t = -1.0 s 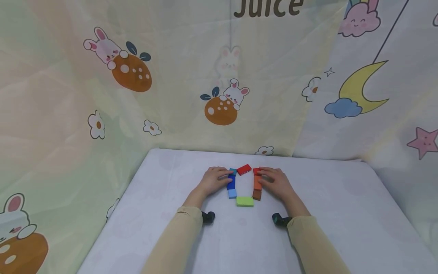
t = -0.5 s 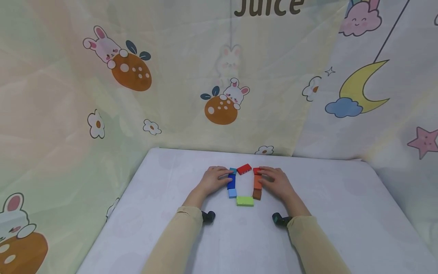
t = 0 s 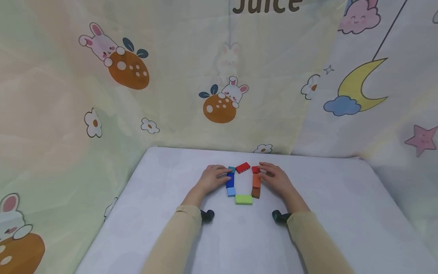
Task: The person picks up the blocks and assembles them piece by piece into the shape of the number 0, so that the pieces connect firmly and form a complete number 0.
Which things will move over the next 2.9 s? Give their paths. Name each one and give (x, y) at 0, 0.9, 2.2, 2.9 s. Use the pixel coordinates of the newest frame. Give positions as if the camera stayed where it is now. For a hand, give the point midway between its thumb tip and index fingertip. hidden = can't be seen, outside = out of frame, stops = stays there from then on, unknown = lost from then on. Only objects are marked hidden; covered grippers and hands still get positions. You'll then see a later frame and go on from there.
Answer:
right hand: (259, 171) (244, 166) (245, 167) (257, 163)

